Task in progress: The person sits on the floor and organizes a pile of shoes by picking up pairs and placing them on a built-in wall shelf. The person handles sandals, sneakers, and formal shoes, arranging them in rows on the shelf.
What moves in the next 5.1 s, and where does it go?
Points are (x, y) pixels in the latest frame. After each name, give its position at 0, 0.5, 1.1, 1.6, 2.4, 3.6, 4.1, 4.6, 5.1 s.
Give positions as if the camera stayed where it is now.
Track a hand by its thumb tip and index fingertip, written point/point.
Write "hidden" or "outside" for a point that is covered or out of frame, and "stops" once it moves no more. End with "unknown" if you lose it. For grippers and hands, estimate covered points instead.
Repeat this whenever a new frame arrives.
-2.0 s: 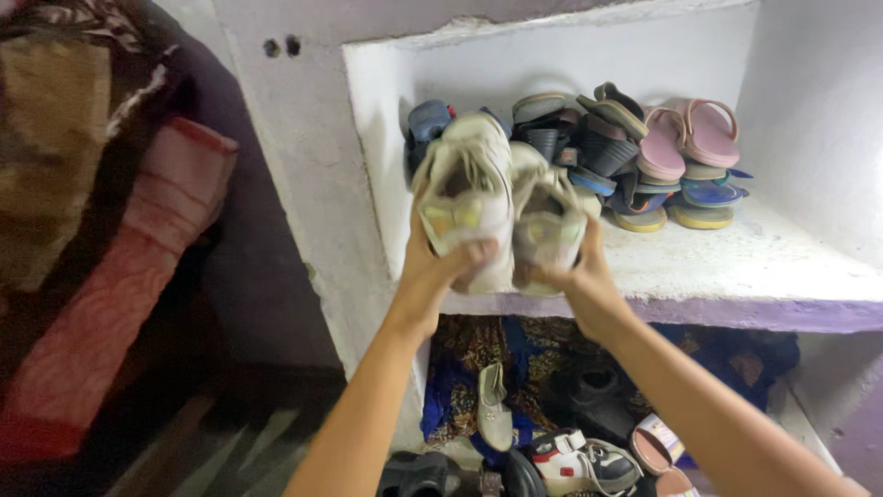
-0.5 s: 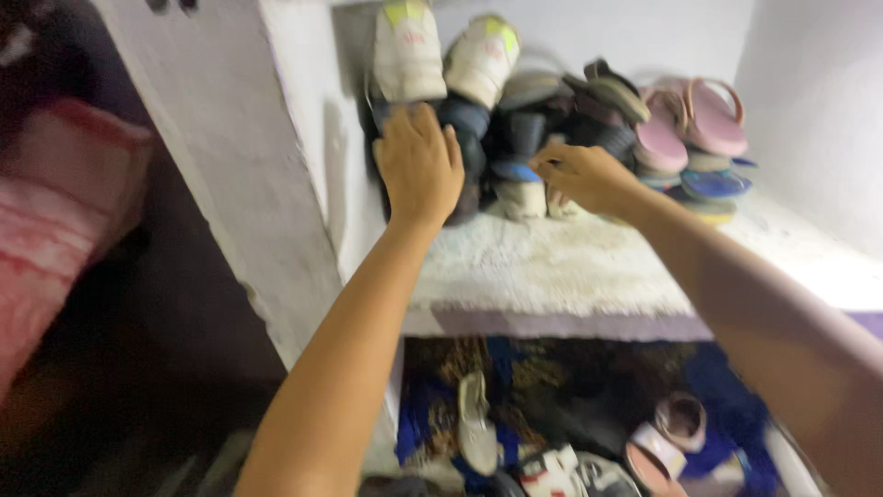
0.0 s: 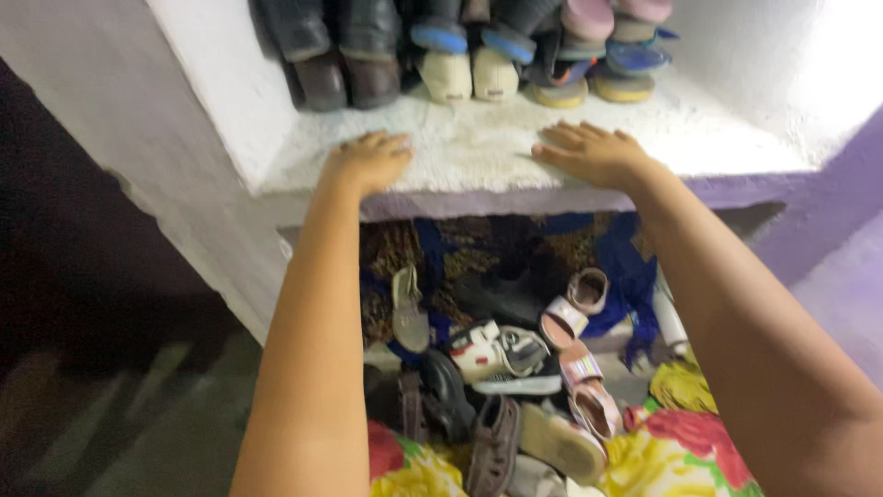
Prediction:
black strap school shoe: (499, 297) (499, 297) (499, 297) (499, 297) (499, 297) (436, 300) (427, 345) (363, 341) (368, 336)
left hand: (411, 152)/(407, 132) (412, 151)/(405, 130) (411, 151)/(403, 130) (412, 147)/(404, 128) (419, 215)/(399, 176) (427, 289)/(400, 290) (414, 370)/(424, 370) (332, 374)/(377, 370) (334, 370)/(379, 365)
right hand: (539, 158)/(546, 133) (541, 154)/(550, 125) (603, 169)/(600, 134) (610, 163)/(611, 132) (568, 264)/(581, 230) (496, 375)/(496, 361) (457, 375)/(455, 358) (399, 388)/(395, 376) (380, 386)/(381, 375)

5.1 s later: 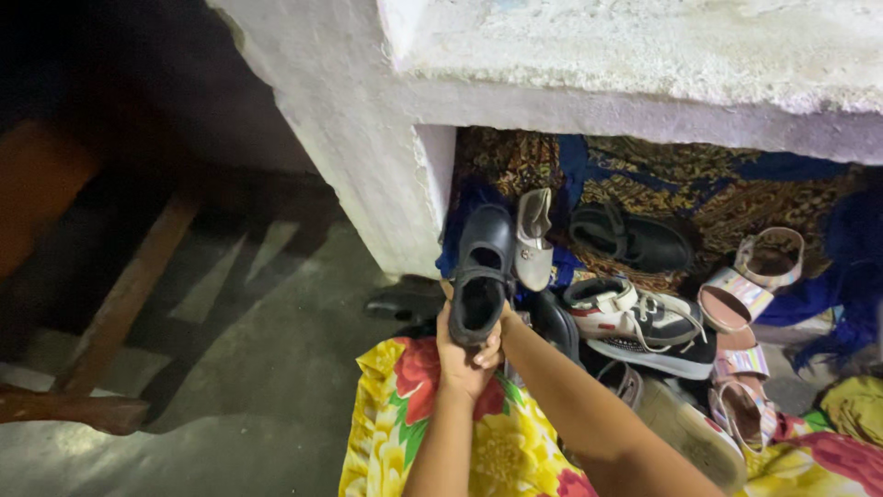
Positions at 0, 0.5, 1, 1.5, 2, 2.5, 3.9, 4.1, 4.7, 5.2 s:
black strap school shoe: (481, 273) (465, 272) (513, 280) (515, 292) (518, 284) (561, 180) outside (740, 18) outside outside
black strap school shoe: (411, 301) (535, 256) (622, 267) (583, 294) (634, 288) outside outside outside outside outside
left hand: (441, 303)/(491, 309) (455, 317)/(498, 304) (494, 315)/(513, 314) (532, 336)/(514, 299) (546, 342)/(528, 292) (624, 351)/(554, 211) (873, 51)/outside (740, 114)/outside (532, 34)/outside (487, 51)/outside
right hand: (474, 322)/(476, 309) (576, 274)/(585, 255) (597, 309)/(609, 297) (581, 330)/(603, 297) (615, 333)/(636, 285) (722, 293)/(759, 236) outside outside (557, 29)/(614, 6) (527, 80)/outside

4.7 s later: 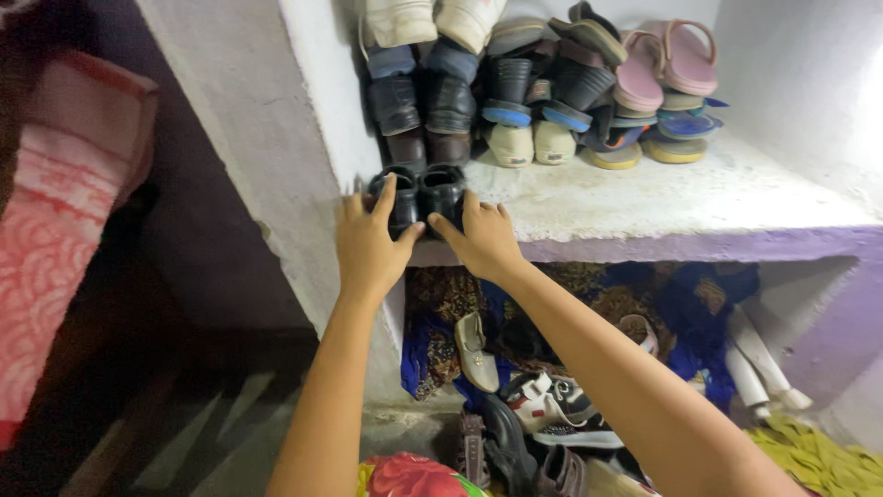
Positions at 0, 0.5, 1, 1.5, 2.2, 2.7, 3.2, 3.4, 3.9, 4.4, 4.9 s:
black shoe with loose strap: (505, 439) (505, 439) (505, 439) (503, 436) (507, 421) (559, 392) (572, 401) (581, 410) (559, 414) (567, 419) (565, 421)
black shoe with loose strap: (531, 340) (531, 340) (531, 340) (531, 340) (546, 338) (600, 341) (638, 336) (630, 326) (596, 453) (620, 481) (628, 430)
left hand: (419, 226)/(394, 174) (401, 232)/(380, 187) (476, 402)/(471, 362) (508, 446)/(480, 387) (499, 419)/(487, 393) (548, 369)/(526, 346) (565, 391)/(547, 342) (563, 393)/(557, 362) (553, 404)/(546, 393) (565, 473)/(540, 403) (550, 449)/(542, 427)
right hand: (435, 220)/(467, 205) (425, 245)/(453, 200) (553, 386)/(528, 358) (557, 402)/(560, 394) (550, 340)/(566, 334) (596, 306)/(600, 307) (671, 288)/(660, 293) (693, 284)/(662, 293) (560, 345)/(567, 346) (643, 446)/(642, 459) (626, 400)/(630, 403)

